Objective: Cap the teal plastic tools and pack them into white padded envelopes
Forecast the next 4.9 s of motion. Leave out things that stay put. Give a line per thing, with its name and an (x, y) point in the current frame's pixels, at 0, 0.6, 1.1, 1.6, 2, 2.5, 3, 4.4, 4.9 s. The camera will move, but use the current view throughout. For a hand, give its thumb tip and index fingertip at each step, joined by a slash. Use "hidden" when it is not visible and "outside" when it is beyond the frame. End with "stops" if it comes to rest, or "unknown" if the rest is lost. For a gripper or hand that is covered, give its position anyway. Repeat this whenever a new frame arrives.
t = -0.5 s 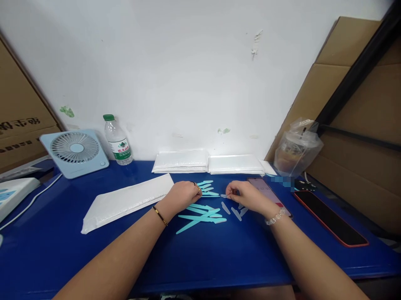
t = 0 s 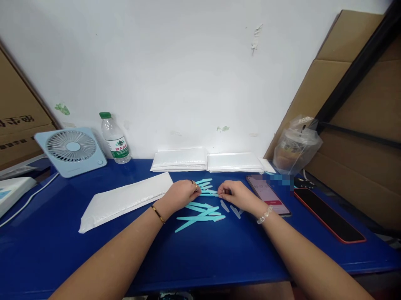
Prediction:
teal plastic tool: hidden hidden hidden hidden (200, 215) (200, 215) (200, 215) (205, 191) (206, 190)
left hand: (201, 193)/(198, 198) (197, 203)/(196, 204) (200, 199)/(198, 200) (209, 217)/(202, 212) (207, 208)/(202, 209) (204, 198)/(201, 199) (205, 196)/(201, 197) (204, 190)/(201, 195) (205, 187)/(202, 199)
right hand: (221, 195)/(220, 197) (224, 205)/(225, 204) (218, 198)/(218, 201) (237, 212)/(235, 210) (227, 191)/(222, 188) (223, 190)/(220, 188) (218, 186)/(219, 191) (229, 187)/(227, 188) (225, 187)/(220, 188)

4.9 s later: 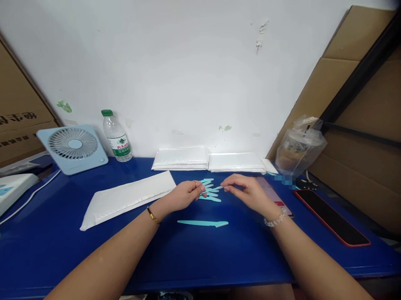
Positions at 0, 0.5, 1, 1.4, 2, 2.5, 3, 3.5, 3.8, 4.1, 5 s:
white padded envelope: (128, 197) (128, 197) (128, 197) (128, 197) (128, 197) (128, 197) (128, 197) (128, 197) (128, 197) (154, 171) (190, 184)
bunch of teal plastic tools: (209, 191) (209, 191) (209, 191) (209, 191) (203, 199) (202, 201) (209, 183) (235, 173) (233, 176) (237, 182) (267, 226)
teal plastic tool: (203, 223) (203, 223) (207, 216) (203, 212) hidden hidden hidden hidden hidden hidden hidden
clear plastic cap: hidden (278, 228) (260, 217) (226, 212) hidden hidden hidden hidden hidden hidden hidden
left hand: (206, 186)/(204, 198) (213, 214)/(210, 205) (201, 219)/(201, 221) (196, 213)/(197, 215) (204, 215)/(203, 185) (197, 203)/(199, 201) (213, 196)/(212, 191) (191, 205)/(188, 164) (164, 200)/(166, 171) (165, 156)/(167, 150) (186, 166)/(202, 174)
right hand: (227, 187)/(221, 188) (255, 201)/(252, 199) (270, 219)/(266, 220) (234, 213)/(229, 218) (215, 221)/(209, 188) (208, 205)/(204, 200) (211, 197)/(210, 165) (227, 167)/(225, 170) (222, 172)/(220, 172) unknown

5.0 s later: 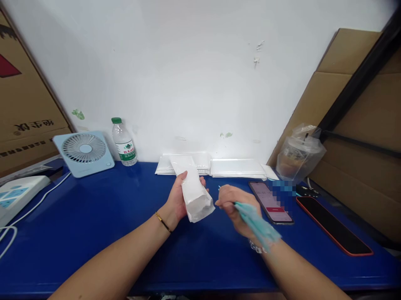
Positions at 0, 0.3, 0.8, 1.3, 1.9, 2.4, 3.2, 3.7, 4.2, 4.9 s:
white padded envelope: (192, 188) (195, 193) (192, 191) (188, 190) (196, 193) (189, 185) (183, 161) stops
white padded envelope: (238, 167) (238, 167) (238, 167) (238, 167) (238, 167) (238, 167) (238, 166) (244, 155) (174, 175) (155, 158)
bunch of teal plastic tools: (254, 222) (244, 245) (230, 253) (209, 186) (193, 185) hidden hidden hidden hidden hidden
left hand: (188, 171)/(203, 179) (191, 175)/(205, 180) (186, 175)/(200, 179) (190, 175)/(201, 170) (189, 177)/(201, 170) (186, 175)/(197, 167) (173, 165)/(180, 164) (181, 169)/(187, 168) (169, 162)/(176, 159) (185, 167)/(183, 155)
right hand: (223, 209)/(214, 207) (223, 235)/(212, 227) (200, 235)/(201, 228) (198, 198)/(189, 190) (210, 204)/(202, 192) (199, 197)/(196, 190) (248, 162)/(259, 158) (266, 144)/(267, 141) (219, 197)/(213, 197) (203, 183)/(204, 192)

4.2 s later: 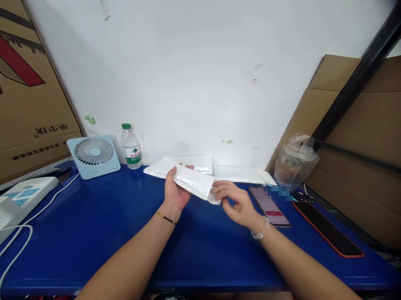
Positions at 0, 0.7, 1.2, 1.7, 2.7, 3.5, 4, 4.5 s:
white padded envelope: (185, 178) (174, 162) (123, 146) (146, 198) stops
bunch of teal plastic tools: hidden (211, 203) (208, 195) (204, 203) (213, 213) stops
left hand: (178, 166)/(184, 163) (195, 170)/(192, 160) (158, 155)/(156, 144) (168, 204)/(170, 179) (209, 200)/(209, 201) (208, 201)/(205, 203) (211, 208)/(208, 207) (209, 204)/(206, 203)
right hand: (223, 199)/(218, 198) (207, 187)/(208, 195) (221, 181)/(225, 193) (215, 191)/(218, 200) (219, 199)/(219, 201) (223, 201)/(224, 202) (224, 207)/(225, 206) (227, 205)/(227, 203)

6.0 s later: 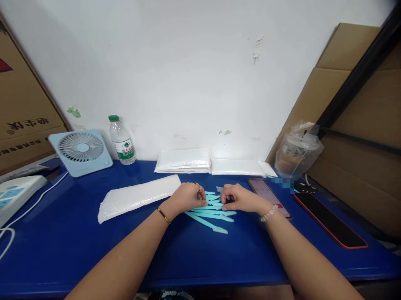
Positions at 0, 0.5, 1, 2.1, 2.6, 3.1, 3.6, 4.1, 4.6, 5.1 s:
bunch of teal plastic tools: (210, 209) (210, 209) (210, 209) (210, 209) (210, 209) (210, 209) (210, 209) (210, 209) (210, 209) (209, 201)
teal plastic tool: (206, 223) (206, 223) (206, 223) (206, 223) (206, 223) (210, 217) (206, 186) (204, 185) (206, 185) (216, 180)
left hand: (208, 205)/(204, 201) (204, 203)/(201, 203) (207, 198)/(206, 184) (208, 205)/(206, 201) (206, 201)/(204, 199) (208, 221)/(204, 220) (204, 187)/(201, 195) (202, 185)/(201, 192) (203, 186)/(202, 193) (208, 212)/(204, 190)
right hand: (223, 208)/(225, 205) (228, 200)/(230, 198) (231, 208)/(231, 203) (228, 215)/(229, 209) (229, 197)/(229, 197) (222, 216)/(223, 215) (230, 184)/(226, 181) (227, 181)/(227, 181) (224, 183)/(224, 184) (235, 173)/(236, 174)

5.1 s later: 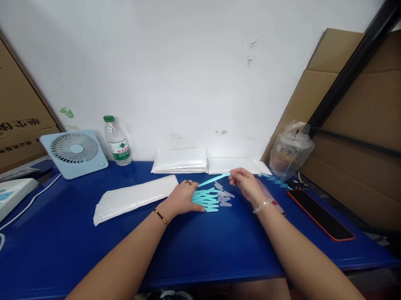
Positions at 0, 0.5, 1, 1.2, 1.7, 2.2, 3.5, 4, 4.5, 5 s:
bunch of teal plastic tools: (206, 199) (209, 209) (204, 211) stops
teal plastic tool: (213, 179) (208, 185) (202, 185) (200, 190) (204, 191) hidden hidden hidden hidden hidden
teal plastic tool: hidden hidden hidden hidden (207, 203) (205, 190) (206, 193) hidden hidden hidden
teal plastic tool: hidden hidden hidden hidden hidden (207, 204) (207, 204) (205, 191) (203, 191) (208, 190)
left hand: (206, 211)/(201, 189) (207, 204)/(204, 193) (195, 187)/(195, 193) (194, 190)/(194, 192) (201, 203)/(200, 205) (200, 192)/(198, 194) (202, 200)/(201, 194) (196, 193)/(196, 195) (196, 192)/(195, 194) (205, 208)/(203, 208)
right hand: (231, 172)/(232, 173) (219, 180)/(220, 180) (220, 181)/(220, 182) (225, 188)/(227, 186) (227, 187)/(224, 181) (227, 175)/(231, 181) (221, 188)/(220, 190) (227, 183)/(227, 182) (221, 189)/(219, 186) (222, 184)/(221, 186)

